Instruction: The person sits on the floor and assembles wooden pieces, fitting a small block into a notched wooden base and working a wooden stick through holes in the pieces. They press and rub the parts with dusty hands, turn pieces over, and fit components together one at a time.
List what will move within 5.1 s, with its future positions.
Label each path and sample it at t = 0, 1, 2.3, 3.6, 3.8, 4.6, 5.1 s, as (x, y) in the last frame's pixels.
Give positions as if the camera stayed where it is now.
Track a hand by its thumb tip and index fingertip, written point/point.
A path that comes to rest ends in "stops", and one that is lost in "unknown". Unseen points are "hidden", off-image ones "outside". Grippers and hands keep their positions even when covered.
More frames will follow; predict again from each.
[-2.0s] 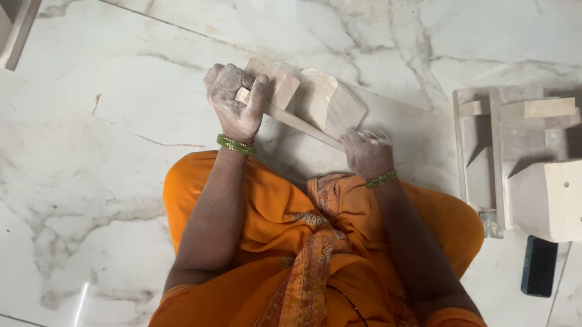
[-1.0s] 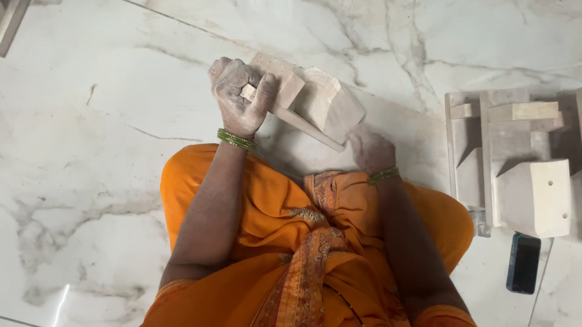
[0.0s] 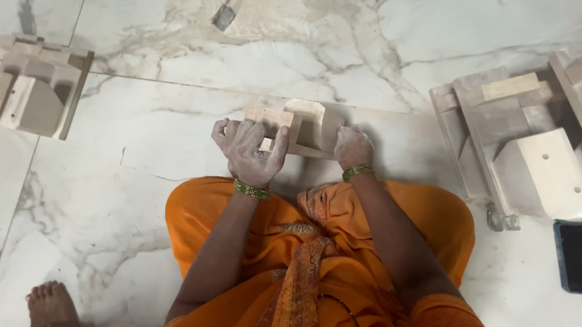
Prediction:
pale wooden bracket with two blocks: (295, 129) (292, 127) (283, 124) (297, 135) (334, 139) (299, 131) (297, 123)
small folded piece of sandpaper: (340, 128) (335, 126) (317, 135) (361, 117) (361, 118) (329, 139) hidden
left hand: (282, 126)/(269, 140) (273, 119)/(259, 134) (251, 109)/(241, 125) (283, 119)/(270, 90) (329, 129)/(332, 97) (314, 112)/(302, 85) (310, 87)/(289, 73)
right hand: (339, 130)/(342, 132) (333, 129)/(333, 128) (322, 144)/(319, 138) (361, 113)/(357, 117) (363, 113)/(359, 116) (326, 137)/(327, 135) (319, 137)/(322, 134)

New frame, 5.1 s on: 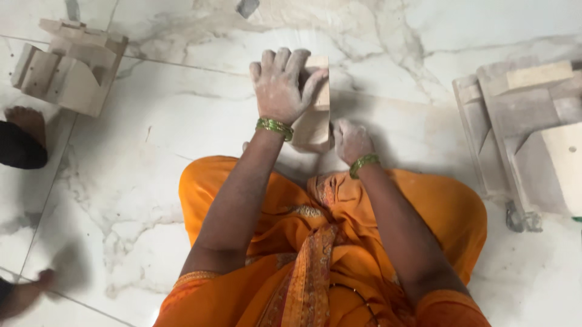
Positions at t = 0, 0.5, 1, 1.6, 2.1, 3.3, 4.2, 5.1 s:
left hand: (326, 71)/(306, 57) (328, 72)/(308, 59) (333, 78)/(311, 62) stops
right hand: (335, 126)/(338, 124) (336, 144)/(341, 146) (340, 143)/(342, 144) (340, 146)/(346, 147) (345, 145)/(348, 145) (340, 159)/(354, 164) (342, 155)/(348, 163) (342, 138)/(348, 139)

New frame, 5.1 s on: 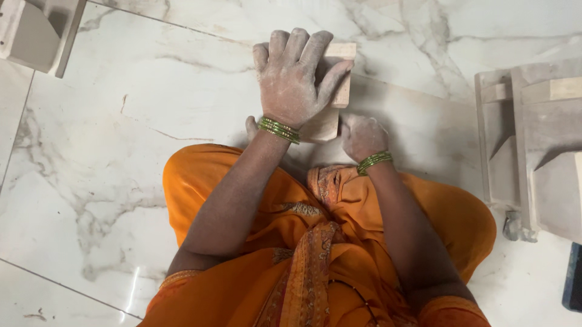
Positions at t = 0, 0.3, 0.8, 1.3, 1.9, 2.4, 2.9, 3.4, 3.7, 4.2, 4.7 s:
pale wooden bracket with two blocks: (326, 95) (326, 95) (339, 90) (361, 79) (350, 85) (345, 87) (346, 87) (346, 86) (345, 86) (344, 86) (339, 101)
small folded piece of sandpaper: hidden hidden (354, 106) hidden hidden hidden hidden hidden hidden hidden (412, 88)
left hand: (350, 62)/(325, 40) (350, 63)/(325, 39) (360, 57)/(336, 31) (386, 43)/(361, 18) (370, 54)/(345, 30) (365, 54)/(339, 30) (365, 53)/(339, 30) (366, 52)/(339, 28) (367, 52)/(340, 28) (367, 51)/(339, 26) (375, 65)/(353, 49)
right hand: (342, 125)/(348, 125) (341, 132)/(349, 127) (357, 110)/(360, 108) (351, 122)/(362, 129) (359, 125)/(363, 119) (359, 130)/(362, 119) (358, 127)/(369, 129) (354, 132)/(365, 131) (325, 126)/(331, 134) (332, 141)/(345, 144) (411, 97)/(406, 92)

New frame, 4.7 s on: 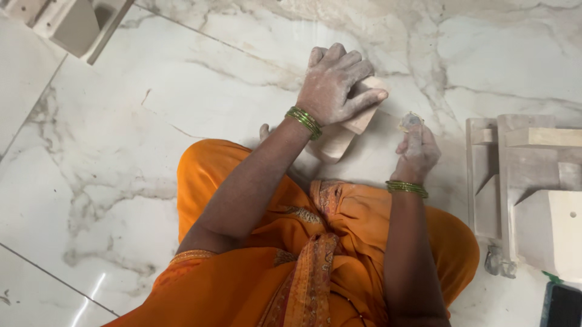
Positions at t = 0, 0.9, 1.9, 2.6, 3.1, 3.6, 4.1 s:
pale wooden bracket with two blocks: (347, 120) (345, 122) (341, 123) (341, 124) (332, 115) (332, 113) (340, 117)
small folded piece of sandpaper: (411, 123) (384, 113) (360, 136) (364, 127) (366, 120) (376, 106) hidden
left hand: (384, 93)/(365, 77) (378, 83)/(354, 93) (375, 82)/(352, 92) (374, 86)/(356, 91) (360, 91)/(392, 18) (340, 107)/(358, 74) (384, 98)/(357, 86)
right hand: (410, 130)/(405, 125) (372, 113)/(380, 109) (344, 148)/(356, 142) (339, 159)/(350, 149) (361, 122)/(366, 122) (374, 106)/(375, 105) (360, 116)/(366, 100)

